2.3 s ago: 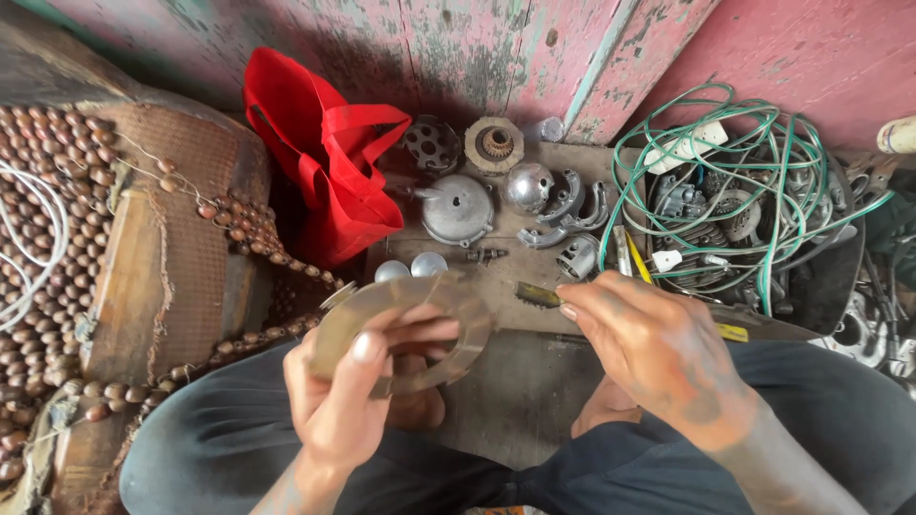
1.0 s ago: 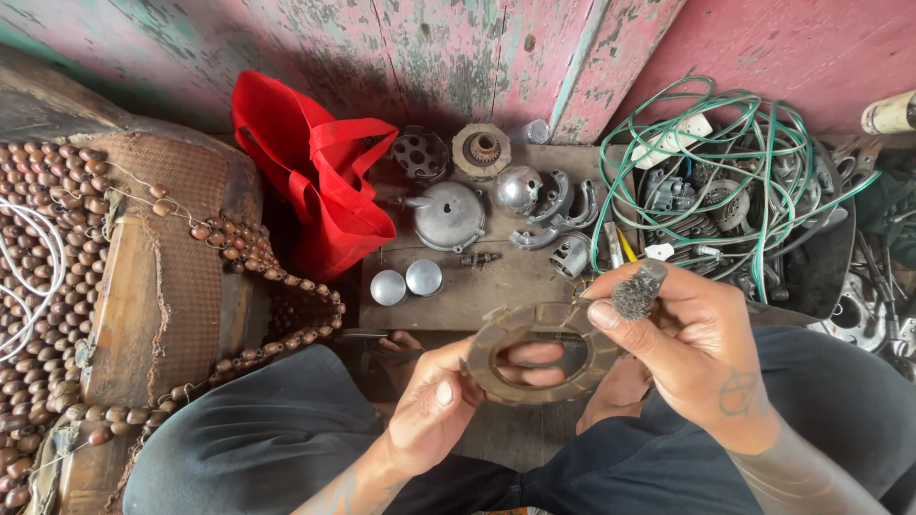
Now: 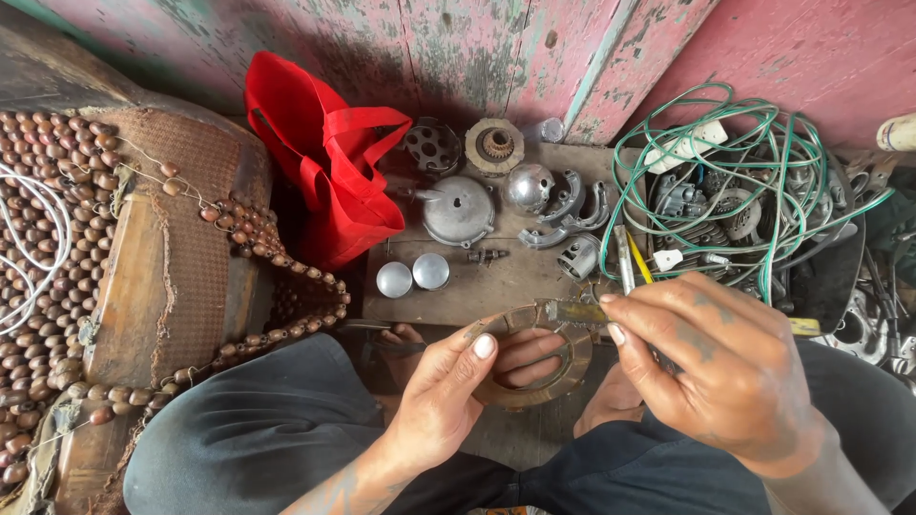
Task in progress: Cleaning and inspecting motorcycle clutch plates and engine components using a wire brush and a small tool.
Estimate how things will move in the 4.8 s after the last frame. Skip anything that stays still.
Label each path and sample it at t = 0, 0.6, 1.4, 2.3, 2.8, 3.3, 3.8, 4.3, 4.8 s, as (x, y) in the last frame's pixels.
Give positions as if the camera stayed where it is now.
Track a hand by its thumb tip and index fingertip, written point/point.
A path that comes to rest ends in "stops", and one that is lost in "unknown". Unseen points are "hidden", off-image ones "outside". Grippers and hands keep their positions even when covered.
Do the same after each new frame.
yellow-handled wire brush: (673, 319) (677, 328) (685, 322) (678, 329) (670, 282) (632, 313) (643, 306) (613, 317) (663, 335)
ring-shaped clutch plate: (527, 356) (531, 371) (515, 365) (518, 366) (477, 338) (512, 350) (554, 384) (532, 362) (518, 361)
left hand: (488, 342)/(537, 325) (505, 351)/(541, 335) (485, 345)/(525, 325) (487, 344)/(527, 320) (426, 321)/(467, 318) (462, 341)/(500, 306) (509, 366)/(555, 319) (494, 343)/(532, 314) (492, 340)/(527, 317)
right hand: (617, 323)/(607, 308) (602, 334)/(591, 316) (604, 325)/(600, 312) (611, 335)/(597, 320) (648, 291)/(645, 268) (589, 329)/(588, 326) (597, 324)/(580, 303) (634, 337)/(624, 311) (623, 345)/(591, 327)

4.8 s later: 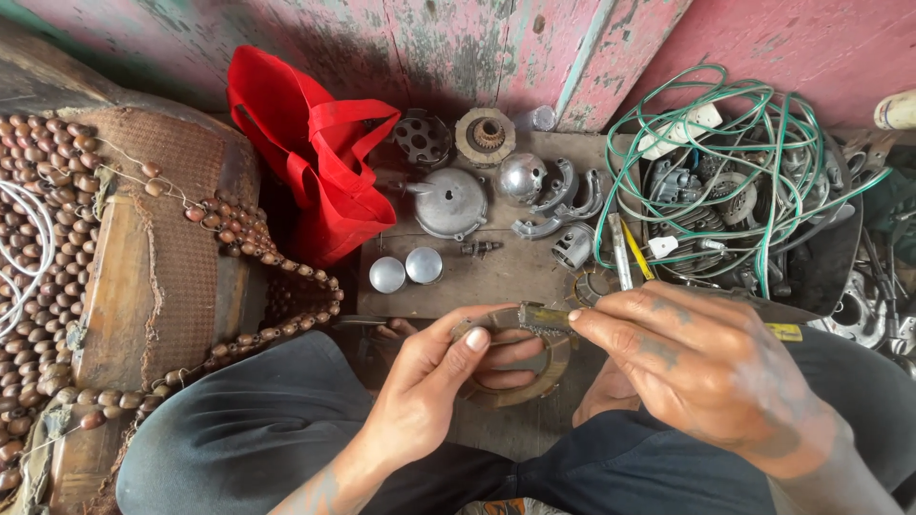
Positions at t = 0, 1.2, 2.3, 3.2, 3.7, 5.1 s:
yellow-handled wire brush: (651, 325) (650, 317) (714, 264) (581, 303) (598, 289) (698, 276)
ring-shaped clutch plate: (507, 355) (492, 352) (468, 344) (486, 334) (532, 351) (493, 353)
left hand: (479, 334)/(516, 310) (467, 330)/(501, 304) (423, 326)/(465, 298) (436, 316)/(473, 280) (503, 350)/(546, 323) (451, 338)/(502, 327)
right hand: (611, 335)/(578, 319) (599, 326)/(574, 314) (656, 254)/(638, 245) (555, 325)/(543, 305) (571, 305)/(566, 297) (683, 284)/(682, 256)

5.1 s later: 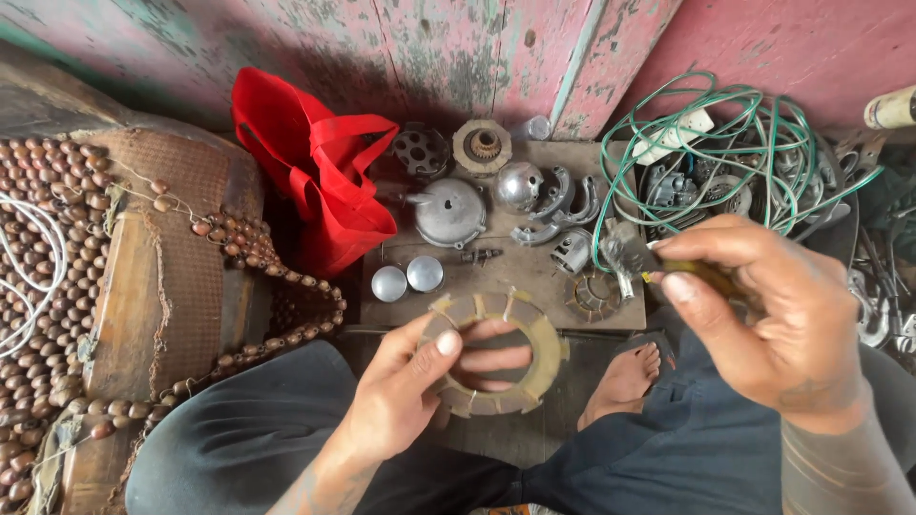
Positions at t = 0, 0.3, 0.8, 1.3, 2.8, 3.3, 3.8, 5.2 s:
yellow-handled wire brush: (687, 269) (664, 312) (674, 318) (674, 319) (723, 282) (798, 317) (847, 326) (752, 302)
ring-shaped clutch plate: (492, 353) (484, 343) (484, 347) (480, 345) (521, 337) (495, 283) stops
ring-shaped clutch plate: (594, 293) (594, 293) (594, 293) (594, 293) (594, 293) (594, 293) (592, 287) (494, 299)
left hand: (450, 337)/(500, 327) (451, 325)/(492, 305) (457, 323)/(498, 310) (451, 313)/(498, 317) (519, 319)/(518, 314) (491, 299)/(492, 266) (582, 325)/(595, 308) (458, 308)/(469, 284)
right hand: (673, 278)/(671, 250) (610, 331)/(584, 315) (610, 335)/(585, 318) (599, 340)/(580, 319) (714, 288)/(705, 270) (769, 315)/(769, 304) (810, 319)/(812, 313) (724, 298)/(724, 290)

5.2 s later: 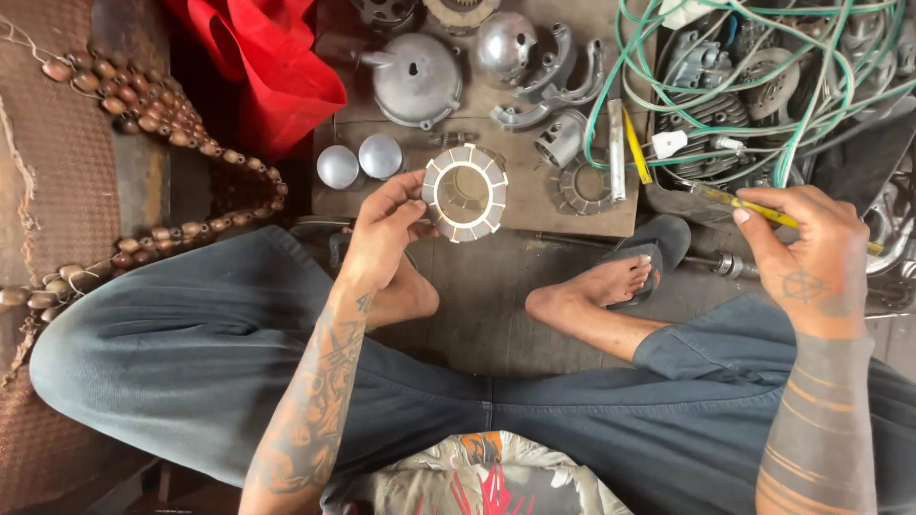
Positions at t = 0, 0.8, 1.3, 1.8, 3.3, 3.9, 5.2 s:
yellow-handled wire brush: (773, 215) (733, 179) (767, 202) (784, 211) (815, 245) (783, 235) (790, 236)
ring-shaped clutch plate: (464, 193) (477, 176) (472, 178) (478, 174) (478, 174) (478, 174) hidden
ring-shaped clutch plate: (584, 185) (584, 185) (584, 185) (584, 185) (573, 231) (556, 233) (475, 180)
left hand: (421, 202)/(437, 174) (449, 191)/(456, 177) (442, 193)/(444, 179) (517, 245)/(528, 201) (541, 212)/(553, 200) (509, 222)/(524, 197) (460, 194)/(497, 175)
right hand: (740, 208)/(742, 198) (694, 177)/(695, 170) (736, 195)/(739, 184) (751, 201)/(755, 189) (788, 232)/(792, 222) (760, 225)/(763, 217) (764, 226)/(764, 212)

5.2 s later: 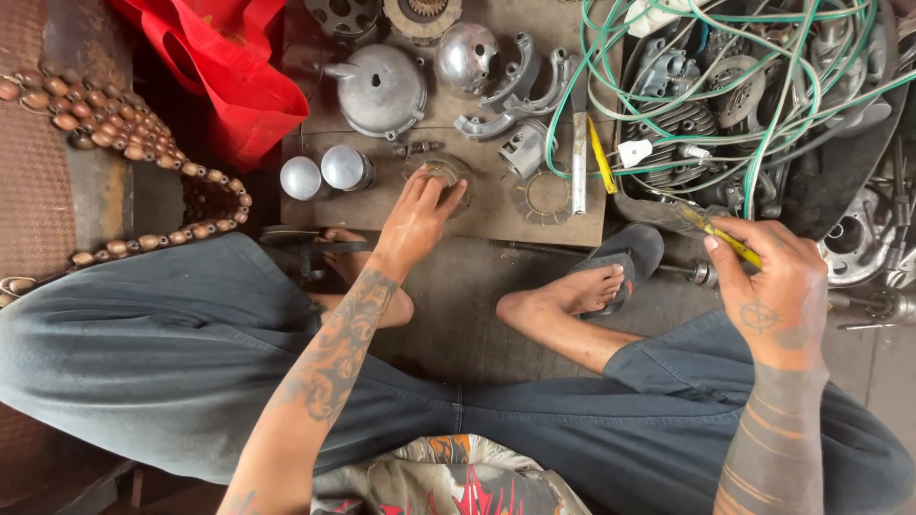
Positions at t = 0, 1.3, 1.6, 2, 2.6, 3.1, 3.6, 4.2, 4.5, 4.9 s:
yellow-handled wire brush: (741, 249) (733, 246) (742, 247) (743, 249) (728, 243) (724, 238) (721, 237) (720, 238) (717, 236) (725, 239)
ring-shaped clutch plate: (544, 196) (544, 196) (541, 204) (530, 209) (497, 210) (521, 237) (442, 209) (438, 185) stops
left hand: (425, 201)/(461, 183) (523, 240)/(535, 204) (533, 246)/(538, 224) (515, 228)/(517, 221) (457, 189)/(469, 191) (491, 234)/(505, 214) (452, 255)/(452, 231) (437, 225)/(442, 205) (448, 228)/(439, 211) (450, 226)/(444, 207)
right hand: (716, 237)/(716, 224) (707, 239)/(709, 228) (714, 237)/(710, 224) (713, 237)/(709, 224) (704, 233)/(701, 222) (702, 230)/(700, 220) (705, 230)/(704, 217) (703, 233)/(703, 218) stops

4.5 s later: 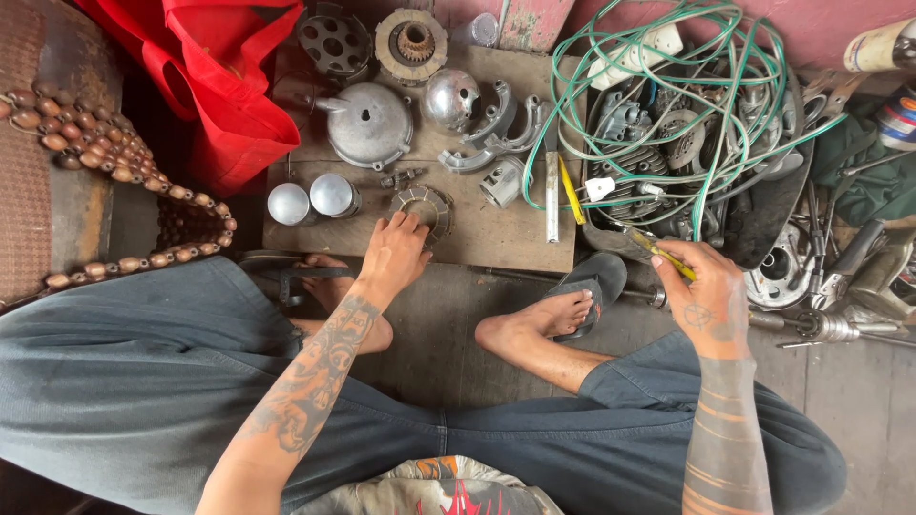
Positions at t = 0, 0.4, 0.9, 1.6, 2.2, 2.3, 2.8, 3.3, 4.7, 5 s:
yellow-handled wire brush: (673, 262) (679, 264) (683, 267) (682, 265) (686, 270) (688, 270) (689, 274) (678, 266) (689, 263) (688, 261)
ring-shaped clutch plate: (419, 215) (424, 212) (441, 236) (456, 235) (499, 152) (503, 94) (535, 56) (520, 57) (531, 41) (535, 38)
left hand: (427, 255)/(419, 239) (430, 253)/(424, 235) (444, 274)/(436, 255) (462, 247)/(451, 231) (510, 162)/(509, 160) (505, 102)/(511, 108) (515, 64)/(527, 43) (506, 51)/(517, 25) (496, 53)/(543, 9) (511, 48)/(547, 7)

